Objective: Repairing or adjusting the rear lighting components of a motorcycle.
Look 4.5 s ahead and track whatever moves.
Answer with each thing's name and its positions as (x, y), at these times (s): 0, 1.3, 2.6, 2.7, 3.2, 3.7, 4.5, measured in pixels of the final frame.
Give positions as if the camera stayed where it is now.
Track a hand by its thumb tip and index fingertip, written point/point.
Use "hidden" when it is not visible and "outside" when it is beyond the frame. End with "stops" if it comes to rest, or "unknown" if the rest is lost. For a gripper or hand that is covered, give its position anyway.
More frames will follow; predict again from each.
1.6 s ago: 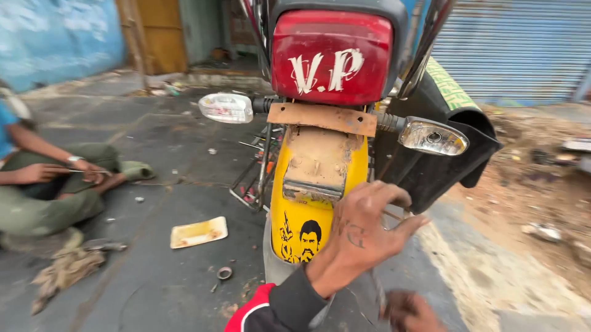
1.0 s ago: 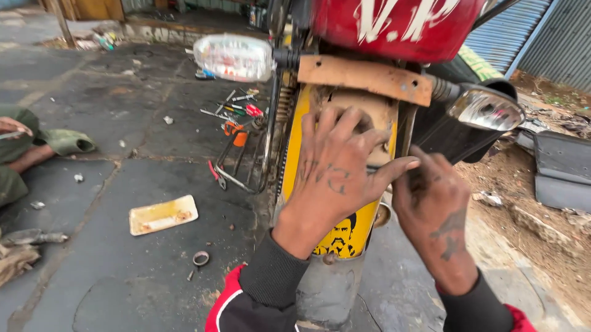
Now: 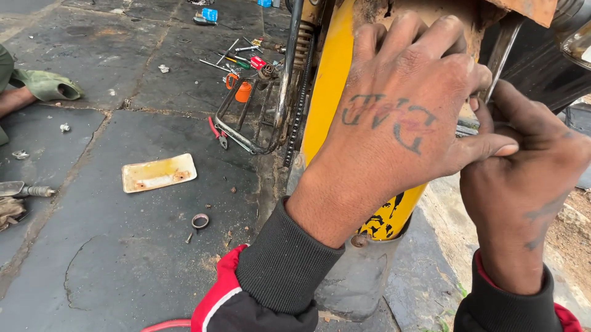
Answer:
steel open-ended wrench: (497, 63) (486, 125) (502, 59) (502, 65) (519, 52) (543, 35) (511, 79)
left hand: (510, 154)/(473, 80) (465, 72)/(401, 22) (532, 19)/outside (536, 43)/(522, 9) (549, 55)/(536, 15) (533, 56)/(492, 44) (529, 79)/(524, 33)
right hand: (475, 105)/(482, 92) (491, 166)/(479, 159) (501, 76)/(500, 87) (504, 77)/(497, 94) (517, 95)/(509, 96) (532, 85)/(552, 66) (524, 83)/(516, 109)

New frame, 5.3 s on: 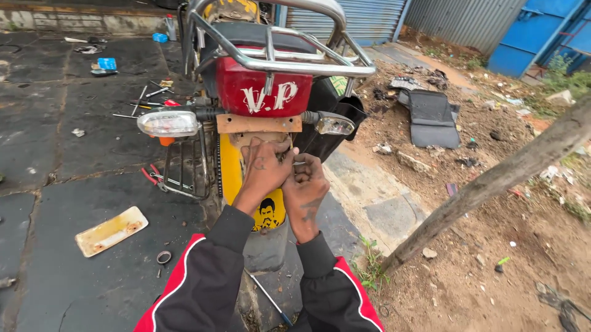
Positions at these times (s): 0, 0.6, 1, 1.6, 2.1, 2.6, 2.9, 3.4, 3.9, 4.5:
left hand: (297, 154)/(291, 144) (299, 155)/(290, 146) (305, 156)/(291, 139) (299, 165)/(295, 129) (298, 166)/(295, 129) (303, 170)/(296, 134) (300, 173)/(298, 141) (299, 169)/(296, 136) (300, 158)/(295, 132) (301, 161)/(294, 132)
right hand: (292, 161)/(300, 160) (297, 161)/(303, 162) (309, 152)/(318, 141) (301, 122)/(302, 107) (299, 119)/(308, 110) (308, 117)/(315, 106) (311, 163)/(308, 157) (301, 155)/(297, 151) (297, 162)/(300, 156) (299, 162)/(299, 161)

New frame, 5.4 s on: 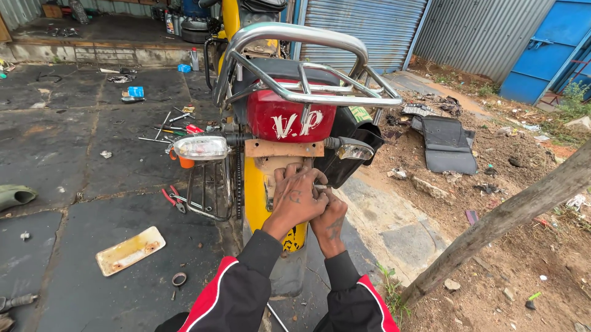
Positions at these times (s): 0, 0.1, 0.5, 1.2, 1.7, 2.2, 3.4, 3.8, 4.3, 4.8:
steel open-ended wrench: (322, 187) (321, 188) (322, 190) (313, 177) (315, 176) hidden hidden hidden hidden hidden
left hand: (322, 196)/(321, 185) (321, 196)/(321, 184) (322, 200)/(321, 186) (320, 180)/(307, 165) (320, 171)/(309, 160) (327, 171)/(309, 160) (332, 184)/(309, 158) (335, 188)/(307, 170) (338, 188)/(307, 161) (341, 187)/(308, 156)
right hand: (312, 194)/(315, 193) (312, 195)/(315, 193) (317, 192)/(323, 187) (318, 201)/(310, 191) (316, 198)/(313, 188) (312, 186)/(319, 179) (316, 192)/(311, 191) (318, 193)/(308, 188) (315, 190)/(310, 191) (316, 198)/(312, 199)

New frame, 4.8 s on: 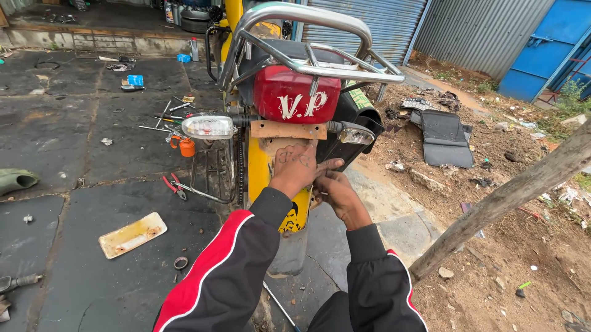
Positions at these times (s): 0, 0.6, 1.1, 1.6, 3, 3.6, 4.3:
steel open-ended wrench: hidden hidden (320, 158) (322, 154) (323, 145) (322, 159) (319, 151)
left hand: (344, 165)/(312, 137) (332, 165)/(312, 152) (316, 159)/(314, 150) (317, 166)/(328, 145) (328, 170)/(327, 152) (319, 163)/(316, 147) (324, 154)/(316, 151)
right hand: (318, 179)/(314, 180) (315, 179)/(314, 179) (316, 176)/(319, 178) (329, 171)/(331, 166) (337, 136)/(344, 123) (325, 172)/(321, 171) (321, 167)/(324, 163)

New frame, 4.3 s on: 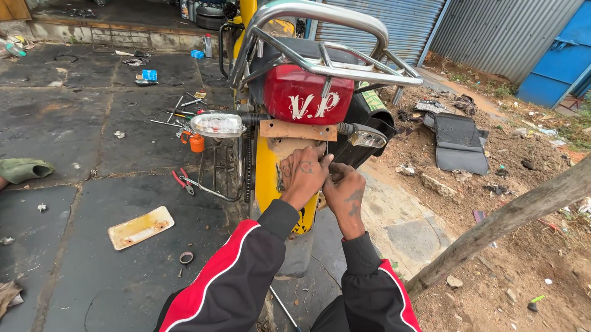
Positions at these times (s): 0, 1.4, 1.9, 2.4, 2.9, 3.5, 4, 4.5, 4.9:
left hand: (331, 158)/(324, 155) (327, 160)/(324, 147) (330, 156)/(323, 146) (330, 153)/(321, 143) (333, 155)/(324, 140) (337, 152)/(320, 140) (333, 159)/(316, 139) (341, 177)/(315, 138) (349, 176)/(317, 136)
right hand: (328, 171)/(331, 167) (327, 169)/(327, 167) (328, 177)/(327, 174) (321, 168)/(325, 171) (319, 175)/(328, 178) (323, 174)/(329, 174) (318, 175)/(323, 170) (319, 172)/(322, 162) (314, 168)/(321, 159)

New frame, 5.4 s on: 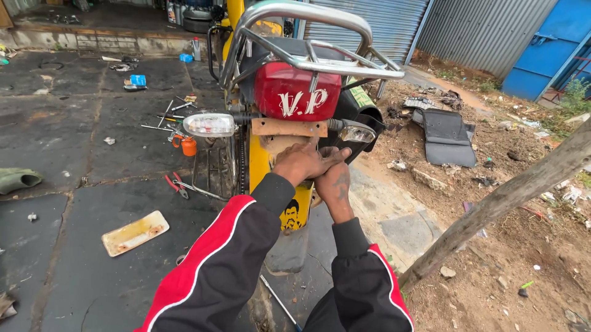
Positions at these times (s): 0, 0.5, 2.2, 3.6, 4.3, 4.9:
steel open-ended wrench: hidden (323, 152) (336, 208) hidden hidden (297, 295)
left hand: (349, 158)/(313, 133) (338, 161)/(311, 148) (278, 129)/(266, 122) (285, 130)/(271, 114) stops
right hand: (313, 159)/(321, 156) (327, 160)/(329, 154) (332, 209)/(325, 207) unknown

